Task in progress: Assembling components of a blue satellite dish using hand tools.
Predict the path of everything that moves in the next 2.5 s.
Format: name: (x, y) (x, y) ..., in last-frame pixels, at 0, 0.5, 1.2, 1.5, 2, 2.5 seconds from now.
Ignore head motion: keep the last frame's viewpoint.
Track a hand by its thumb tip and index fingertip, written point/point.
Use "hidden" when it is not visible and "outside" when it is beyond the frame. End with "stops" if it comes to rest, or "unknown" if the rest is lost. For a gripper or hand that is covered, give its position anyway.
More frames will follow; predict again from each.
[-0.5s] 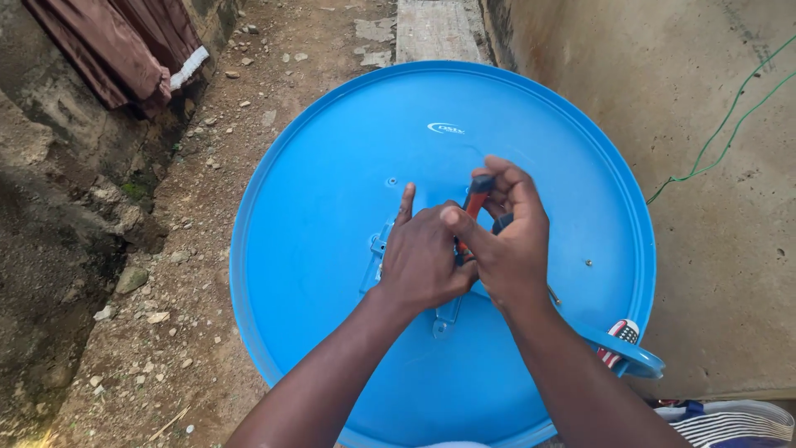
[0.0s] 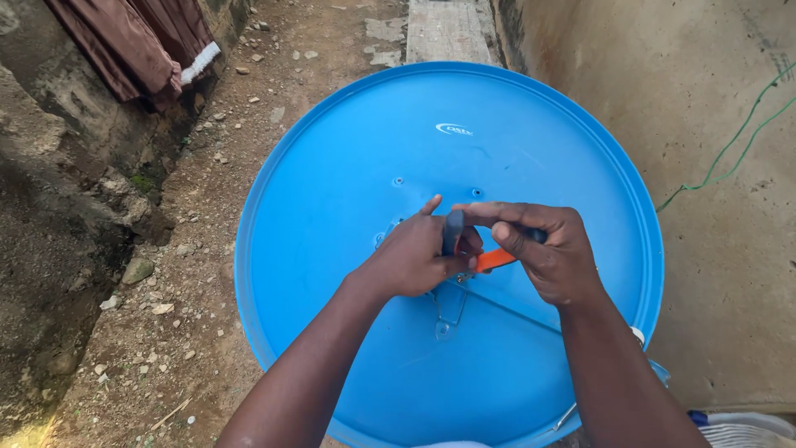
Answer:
orange and black handled pliers: (479, 249) (469, 256) (476, 257) (483, 240) (487, 230) (474, 237)
left hand: (469, 268)/(470, 256) (460, 260)/(457, 261) (463, 265)/(460, 262) (470, 282)/(467, 256) (469, 279)/(487, 230) (470, 273)/(470, 202)
right hand: (493, 231)/(475, 210) (471, 247)/(471, 196) (485, 268)/(464, 212) (495, 240)/(471, 235) (443, 231)/(489, 174) (481, 248)/(460, 221)

